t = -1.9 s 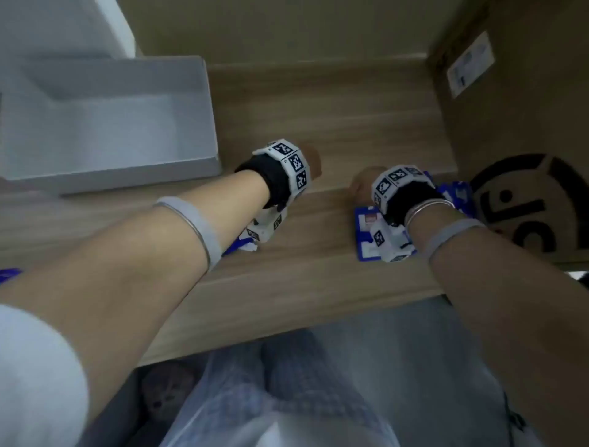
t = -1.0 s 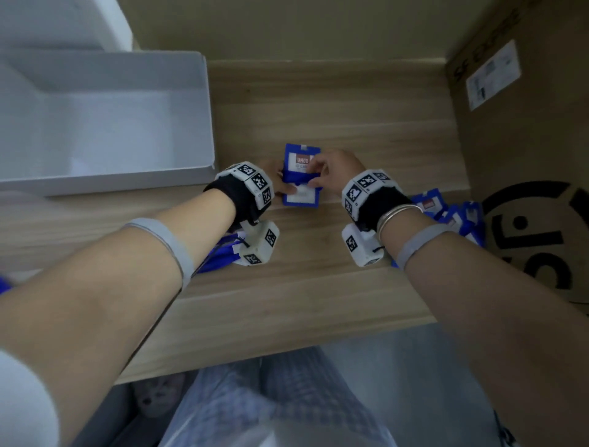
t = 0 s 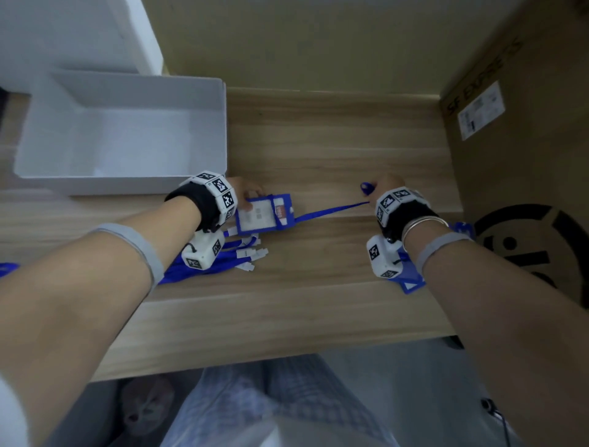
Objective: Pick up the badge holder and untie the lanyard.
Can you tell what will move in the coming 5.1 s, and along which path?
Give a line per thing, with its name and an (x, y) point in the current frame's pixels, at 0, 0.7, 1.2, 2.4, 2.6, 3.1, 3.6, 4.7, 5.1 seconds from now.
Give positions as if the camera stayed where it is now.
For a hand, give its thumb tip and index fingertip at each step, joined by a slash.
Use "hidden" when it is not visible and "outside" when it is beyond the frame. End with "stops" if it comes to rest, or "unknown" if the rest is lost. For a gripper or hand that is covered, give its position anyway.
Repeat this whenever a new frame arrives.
blue badge holder: (265, 214) (265, 211) (272, 204) (278, 207) (279, 206) (280, 204) (282, 206) (278, 200) (272, 209)
blue lanyard with white clip: (331, 211) (315, 213) (304, 222) (329, 209) (330, 208) (330, 207) (333, 208) (317, 188) (309, 208)
left hand: (250, 207)/(261, 194) (251, 199)/(255, 190) (257, 192)/(263, 183) (297, 197)/(294, 195) (297, 196)/(296, 193) (297, 191)/(297, 190) (300, 191)/(301, 189) (290, 182)/(280, 184) (279, 188)/(275, 193)
right hand: (372, 196)/(370, 203) (306, 201)/(306, 204) (297, 216)/(290, 200) (299, 197)/(302, 198) (301, 197)/(303, 198) (302, 194)/(303, 195) (305, 193)/(305, 194) (310, 144)/(319, 155) (312, 217)/(321, 210)

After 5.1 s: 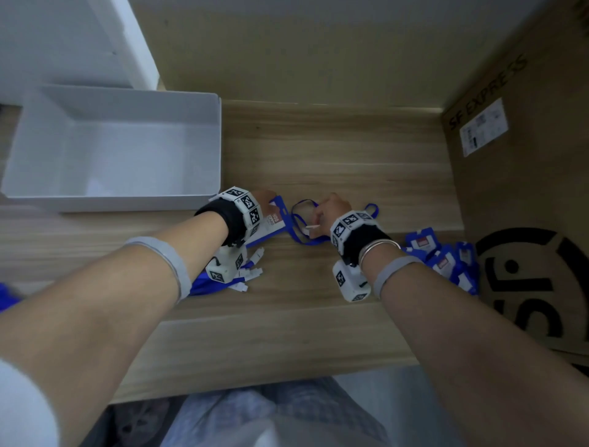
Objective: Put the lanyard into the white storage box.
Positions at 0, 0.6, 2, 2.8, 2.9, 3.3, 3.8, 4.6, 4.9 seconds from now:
blue badge holder: (267, 227) (257, 232) (195, 243) (224, 249) (228, 247) (246, 234) (260, 230) (269, 230) (269, 231)
blue lanyard with white clip: (306, 226) (293, 206) (190, 183) stops
blue lanyard with white clip: hidden hidden hidden (230, 263) (239, 255) (284, 216) (298, 232) (305, 230) (306, 230)
left hand: (274, 205)/(270, 211) (266, 216)/(254, 220) (202, 220)/(204, 205) (233, 233)/(225, 235) (237, 231)/(228, 234) (242, 224)/(240, 224) (274, 218)/(274, 219) (289, 217)/(285, 220) (289, 220)/(286, 223)
right hand: (307, 236)/(318, 228) (301, 206)/(298, 197) (193, 159)/(191, 152) (253, 258)/(260, 251) (256, 243)/(266, 237) (307, 173)/(307, 172) (291, 210)/(291, 210) (296, 213)/(292, 213) (291, 213)/(290, 214)

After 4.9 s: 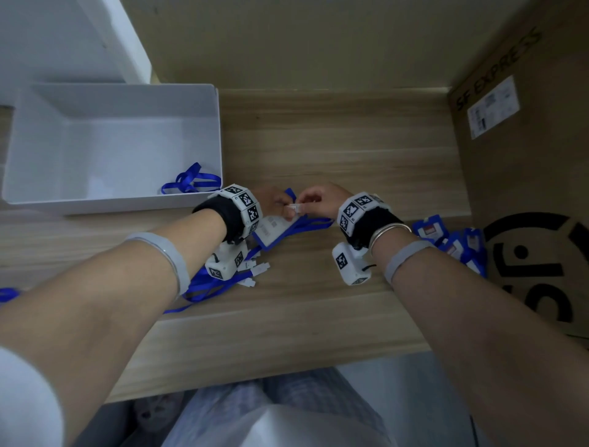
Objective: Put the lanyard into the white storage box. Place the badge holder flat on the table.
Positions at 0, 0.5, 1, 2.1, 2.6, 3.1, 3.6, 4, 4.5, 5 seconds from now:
blue badge holder: (274, 226) (276, 217) (277, 217) (270, 218) (267, 219) (269, 219) (285, 208) (294, 203) (302, 181) (295, 151)
blue lanyard with white clip: (311, 224) (312, 237) (311, 241) (307, 244) (303, 244) (302, 244) (319, 237) (321, 233) (328, 208) (364, 184)
left hand: (294, 214)/(291, 217) (282, 212)/(286, 190) (283, 211)/(287, 189) (277, 213)/(283, 192) (274, 215)/(281, 195) (278, 213)/(282, 199) (288, 196)/(289, 191) (303, 204)/(302, 178) (302, 201)/(300, 162) (293, 167)/(289, 138)
right hand: (296, 207)/(294, 208) (310, 199)/(300, 196) (303, 204)/(300, 201) (295, 192)/(291, 208) (280, 215)/(287, 208) (277, 223)/(285, 211) (308, 206)/(307, 197) (319, 196)/(317, 190) (336, 189)/(333, 176) (361, 156)/(367, 162)

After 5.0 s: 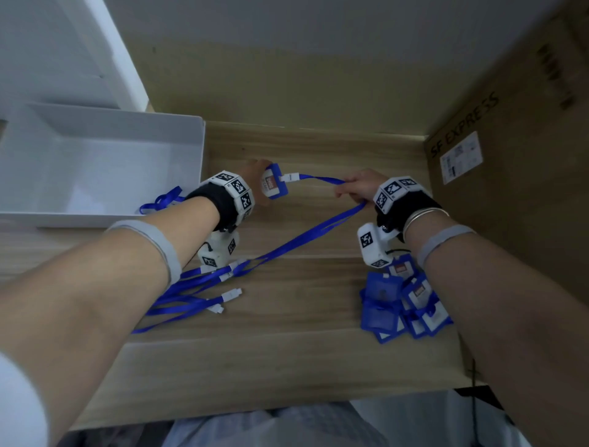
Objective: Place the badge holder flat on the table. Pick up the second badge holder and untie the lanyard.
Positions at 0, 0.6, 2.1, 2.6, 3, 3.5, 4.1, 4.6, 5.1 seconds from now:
blue badge holder: (271, 182) (264, 176) (244, 156) (232, 160) stops
blue lanyard with white clip: (336, 218) (366, 179) (342, 170) (347, 169) stops
blue badge holder: (381, 302) (381, 302) (381, 302) (381, 302) (381, 302) (352, 277) (271, 229) (266, 238) (234, 253)
blue lanyard with white clip: (381, 305) (381, 305) (381, 305) (381, 305) (381, 305) (351, 278) (269, 230) (268, 234) (302, 249)
left hand: (270, 197)/(269, 170) (257, 198)/(263, 164) (245, 169)/(247, 145) (269, 183)/(275, 162) (287, 225)/(295, 214) (308, 258)/(311, 246) (266, 238)/(262, 232) (256, 249)/(252, 228) (223, 252)/(241, 224)
right hand: (334, 192)/(339, 198) (385, 189)/(390, 193) (422, 190)/(429, 183) (409, 205)/(410, 210) (373, 263)/(386, 257) (347, 251)/(351, 249) (283, 232)/(284, 227) (296, 226)/(300, 223) (346, 258)/(349, 259)

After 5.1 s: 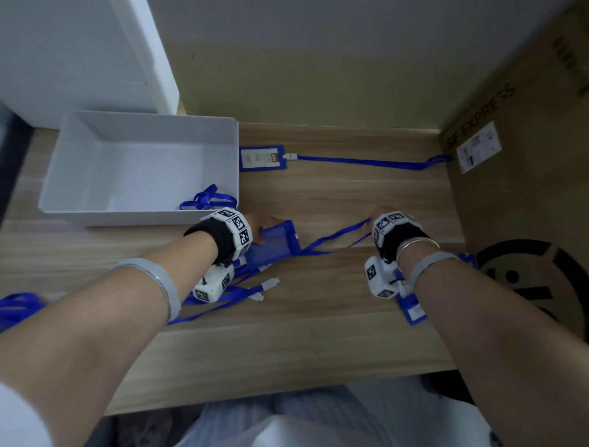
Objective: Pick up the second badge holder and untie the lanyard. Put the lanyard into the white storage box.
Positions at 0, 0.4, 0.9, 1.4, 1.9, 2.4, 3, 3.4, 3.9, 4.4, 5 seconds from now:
blue badge holder: (272, 244) (275, 246) (261, 247) (260, 251) (259, 254) (262, 248) (265, 247) (260, 250) (243, 255) (213, 253) (207, 256)
blue lanyard with white clip: (333, 239) (310, 233) (310, 239) (314, 254) (315, 253) (321, 254) (323, 233) (316, 232) (299, 227) (194, 120) (188, 190)
left hand: (264, 242)/(276, 217) (270, 239)/(272, 230) (254, 240)/(255, 231) (253, 248)/(256, 233) (279, 244)/(276, 244) (274, 246)/(278, 228) (276, 238)/(271, 218) (270, 243)/(267, 238) (253, 248)/(247, 247) (223, 247)/(222, 236) (214, 249)/(217, 225)
right hand: (376, 245)/(379, 247) (304, 231)/(285, 213) (323, 260)/(315, 245) (292, 247)/(297, 252) (282, 238)/(283, 240) (291, 237)/(295, 242) (322, 213)/(335, 230) (321, 240)/(333, 243) (302, 210)/(299, 208) (205, 105)/(192, 95) (205, 186)/(201, 175)

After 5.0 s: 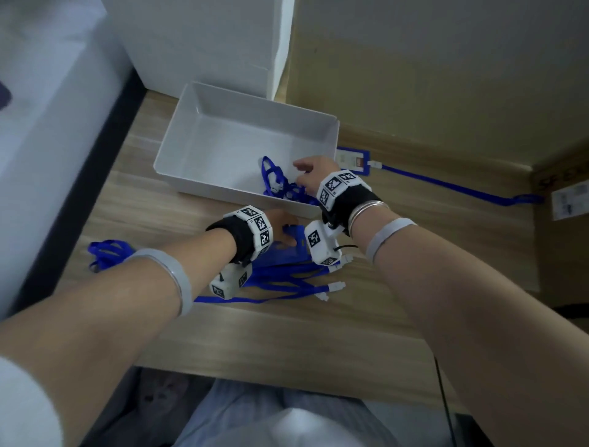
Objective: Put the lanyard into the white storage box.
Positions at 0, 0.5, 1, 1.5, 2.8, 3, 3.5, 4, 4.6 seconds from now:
blue badge holder: (283, 246) (303, 255) (311, 259) (338, 252) (363, 248) (365, 248) (362, 250) stops
blue lanyard with white clip: hidden hidden (337, 252) (372, 268) (386, 274) stops
left hand: (294, 241)/(296, 218) (317, 247)/(311, 236) (315, 248)/(319, 233) (344, 237)/(351, 228) (363, 245)/(380, 231) (370, 249)/(378, 230) stops
right hand: (299, 179)/(294, 166) (348, 242)/(338, 238) (350, 253)/(352, 245) (382, 236)/(380, 240) (396, 242)/(402, 241) (394, 241)/(385, 237) (387, 246)/(379, 240) (390, 247)/(381, 240) (390, 250)/(385, 246)

